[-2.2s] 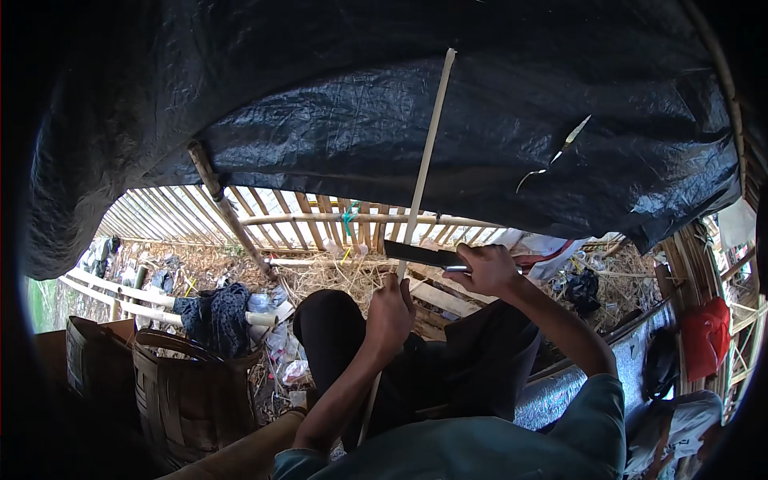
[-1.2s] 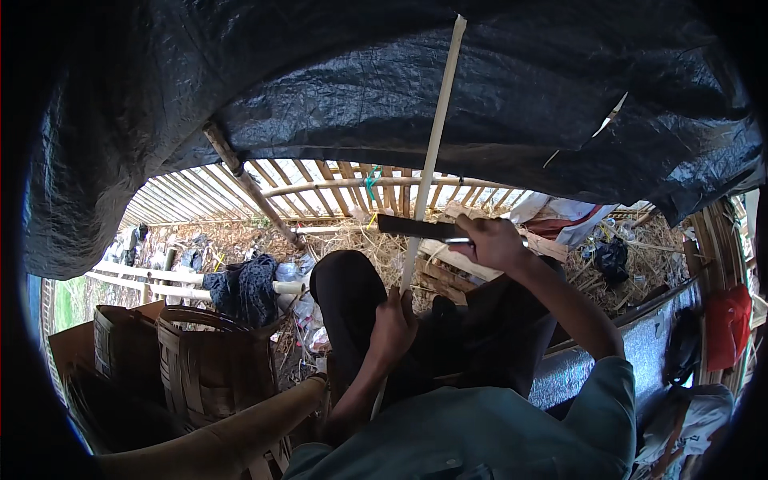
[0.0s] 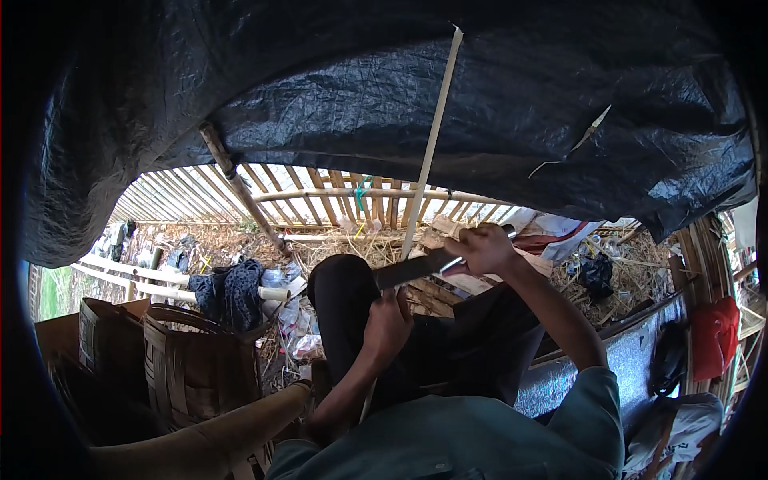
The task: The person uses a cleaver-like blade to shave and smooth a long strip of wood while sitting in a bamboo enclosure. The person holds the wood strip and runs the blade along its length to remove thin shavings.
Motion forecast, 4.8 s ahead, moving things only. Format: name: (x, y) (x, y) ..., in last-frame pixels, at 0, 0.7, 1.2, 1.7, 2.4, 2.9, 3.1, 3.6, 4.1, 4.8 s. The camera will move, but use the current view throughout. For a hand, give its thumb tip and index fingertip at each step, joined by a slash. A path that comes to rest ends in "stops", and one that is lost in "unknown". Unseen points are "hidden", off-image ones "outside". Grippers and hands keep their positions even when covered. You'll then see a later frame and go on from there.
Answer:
long pale wood strip: (414, 216) (413, 215) (413, 215) (414, 209) (419, 205) (420, 206) (420, 202) stops
dark cleaver with metal handle: (436, 262) (436, 239) (438, 185) (441, 207) (462, 137) (449, 180) (450, 114) (458, 117) (452, 98) (454, 75)
right hand: (447, 257)/(453, 230) (445, 237)/(455, 214) (445, 208)/(458, 191) (452, 205)/(458, 185) (452, 164)/(466, 153) (452, 166)/(466, 149) (456, 141)/(472, 127) (460, 134)/(472, 119) (458, 103)/(473, 92) (460, 74)/(476, 69)

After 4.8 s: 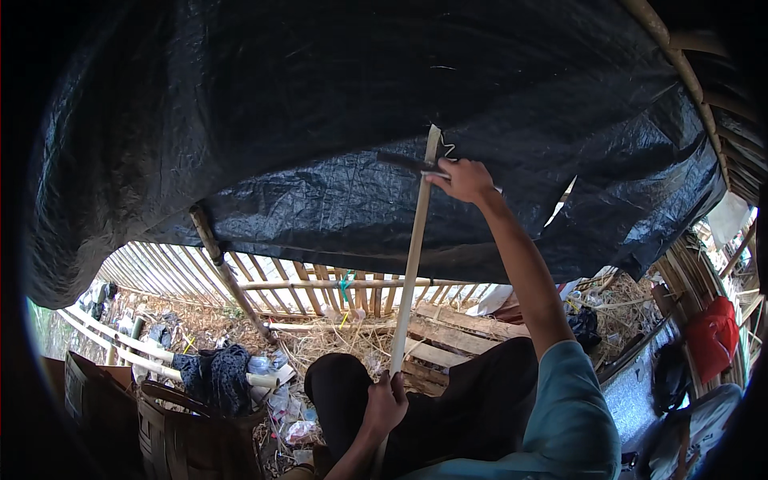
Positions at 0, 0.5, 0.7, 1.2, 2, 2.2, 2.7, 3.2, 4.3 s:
long pale wood strip: (408, 290) (409, 297) (406, 304) (388, 340) (370, 327) (375, 325) (380, 316) stops
dark cleaver with metal handle: (431, 170) (430, 198) (427, 290) (407, 351) (405, 383) (411, 374) (403, 364) (411, 326) (404, 361)
left hand: (400, 372)/(395, 379) (401, 375)/(398, 381) (398, 378)/(396, 382) (372, 391)/(385, 397) (374, 401)/(375, 398) (367, 392)/(376, 399) (370, 375)/(378, 384) (370, 371)/(379, 387) (368, 369)/(379, 391)
right hand: (437, 169)/(450, 162) (434, 209)/(448, 199) (429, 303)/(437, 283) (417, 364)/(426, 332) (414, 396)/(421, 362) (419, 386)/(430, 355) (413, 377)/(422, 346) (421, 338)/(426, 322) (402, 370)/(409, 349)

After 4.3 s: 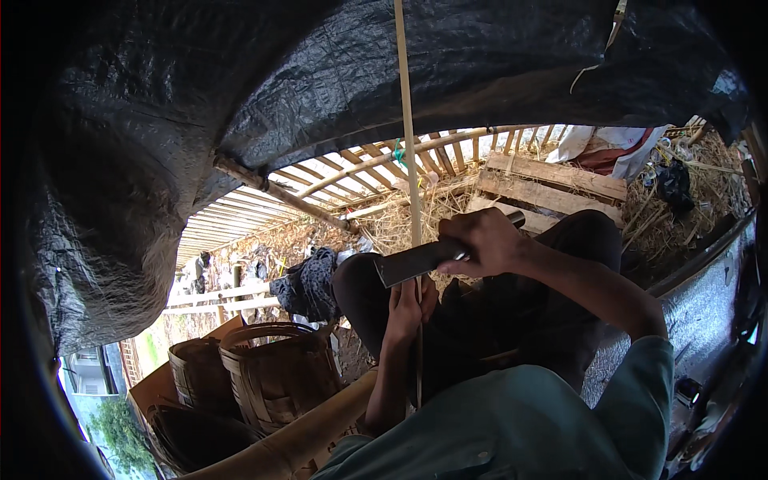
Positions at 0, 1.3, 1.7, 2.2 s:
long pale wood strip: (414, 198) (442, 186) (447, 182) (457, 174)
dark cleaver with metal handle: (445, 250) (468, 113) (470, 266) (485, 263)
left hand: (406, 264)/(424, 288) (435, 276)/(449, 300) (449, 292)/(451, 289) (445, 284)/(455, 293)
right hand: (442, 262)/(451, 233) (462, 122)/(480, 118) (461, 268)/(474, 231) (476, 278)/(485, 231)

